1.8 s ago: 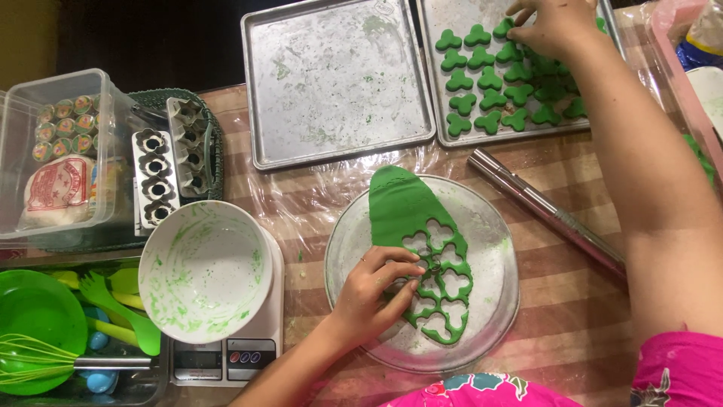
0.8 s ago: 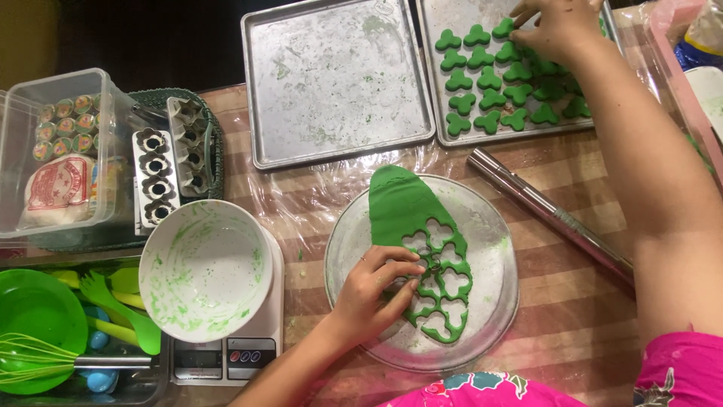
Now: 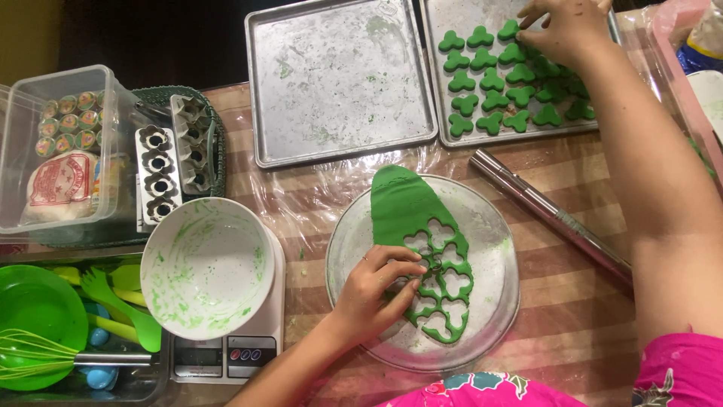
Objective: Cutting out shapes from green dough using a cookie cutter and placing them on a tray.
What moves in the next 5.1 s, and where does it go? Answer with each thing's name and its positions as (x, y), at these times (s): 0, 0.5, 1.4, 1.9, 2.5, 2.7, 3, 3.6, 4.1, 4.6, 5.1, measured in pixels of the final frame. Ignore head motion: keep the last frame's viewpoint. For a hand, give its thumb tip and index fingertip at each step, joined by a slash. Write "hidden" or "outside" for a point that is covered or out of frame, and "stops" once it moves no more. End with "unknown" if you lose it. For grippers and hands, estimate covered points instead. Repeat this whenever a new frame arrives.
small metal cookie cutter: (424, 269) (422, 266) (423, 257) (424, 256) stops
right hand: (519, 33)/(520, 24) (456, 122)/(458, 95) (424, 266)/(419, 238) (424, 268)/(422, 243) (431, 258)/(423, 241) (434, 255)/(425, 239) (436, 254)/(426, 240) (434, 257)/(425, 241) (434, 257)/(425, 241) (433, 257)/(425, 241) (430, 262)/(425, 242)

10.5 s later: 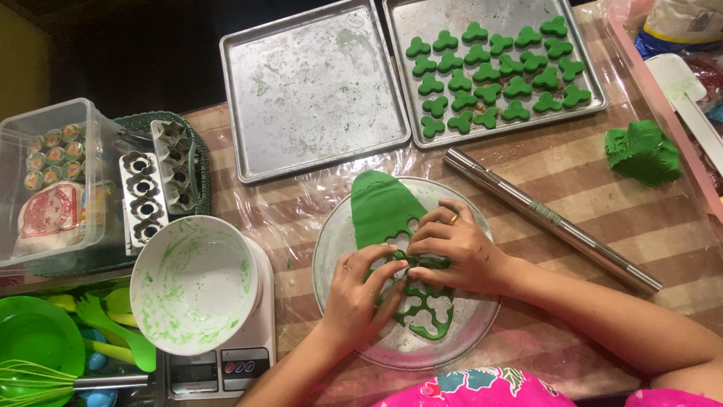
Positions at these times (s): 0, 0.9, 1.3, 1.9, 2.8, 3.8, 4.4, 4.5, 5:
small metal cookie cutter: (407, 262) (406, 266) (420, 230) (409, 230) (365, 237) (364, 239) (366, 238) (366, 238) (377, 229)
left hand: (400, 280)/(401, 265) (403, 281)/(402, 263) (392, 271)/(381, 238) (353, 263)/(349, 220) (352, 248)/(355, 231) (367, 253)/(356, 231) (368, 254)/(359, 232) (367, 254)/(359, 232) (406, 289)/(377, 229)
right hand: (409, 271)/(410, 255) (411, 272)/(414, 261) (415, 240)/(417, 225) (405, 238)/(401, 222) (375, 238)/(374, 226) (375, 233)/(377, 228) (376, 234)/(379, 231) (376, 235)/(379, 230) (384, 226)/(377, 218)

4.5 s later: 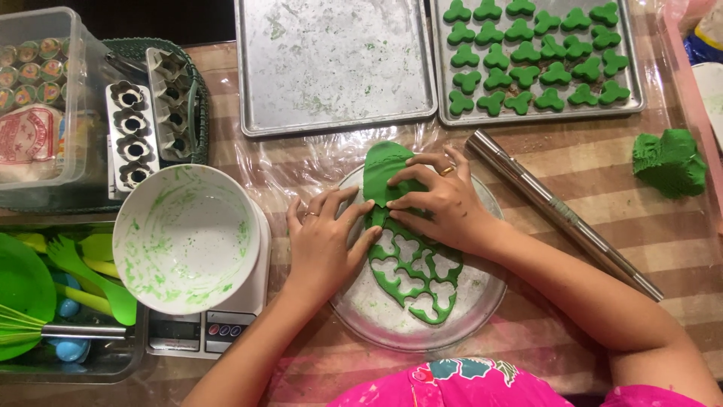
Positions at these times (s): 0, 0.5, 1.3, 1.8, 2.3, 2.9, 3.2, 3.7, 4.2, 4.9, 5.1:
small metal cookie cutter: (378, 214) (393, 206) (394, 203) (392, 205) (391, 205) (385, 216) stops
left hand: (377, 230)/(370, 206) (415, 271)/(393, 206) (414, 283)/(394, 211) (412, 276)/(381, 205) (413, 277)/(383, 205) (411, 275)/(370, 204) stops
right hand: (390, 212)/(394, 207) (401, 204)/(395, 194) (400, 204)/(397, 194) (404, 206)/(398, 196) (404, 205)/(397, 197) (395, 216)/(395, 206) (394, 213)/(393, 206) (395, 213)/(396, 210) (394, 213)/(396, 209) (391, 221)/(396, 218) (390, 224)/(397, 223)

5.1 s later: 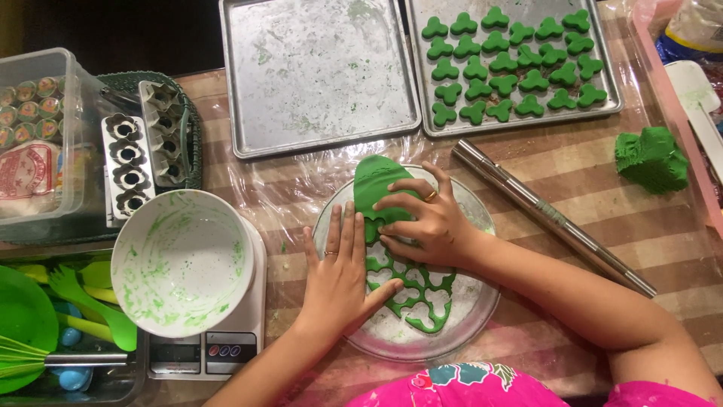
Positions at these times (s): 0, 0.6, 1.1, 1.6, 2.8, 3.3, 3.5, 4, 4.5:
left hand: (404, 285)/(360, 218) (403, 279)/(364, 214) (401, 277)/(374, 218) (397, 268)/(377, 218) stops
right hand: (379, 235)/(386, 233) (382, 229)/(378, 217) stops

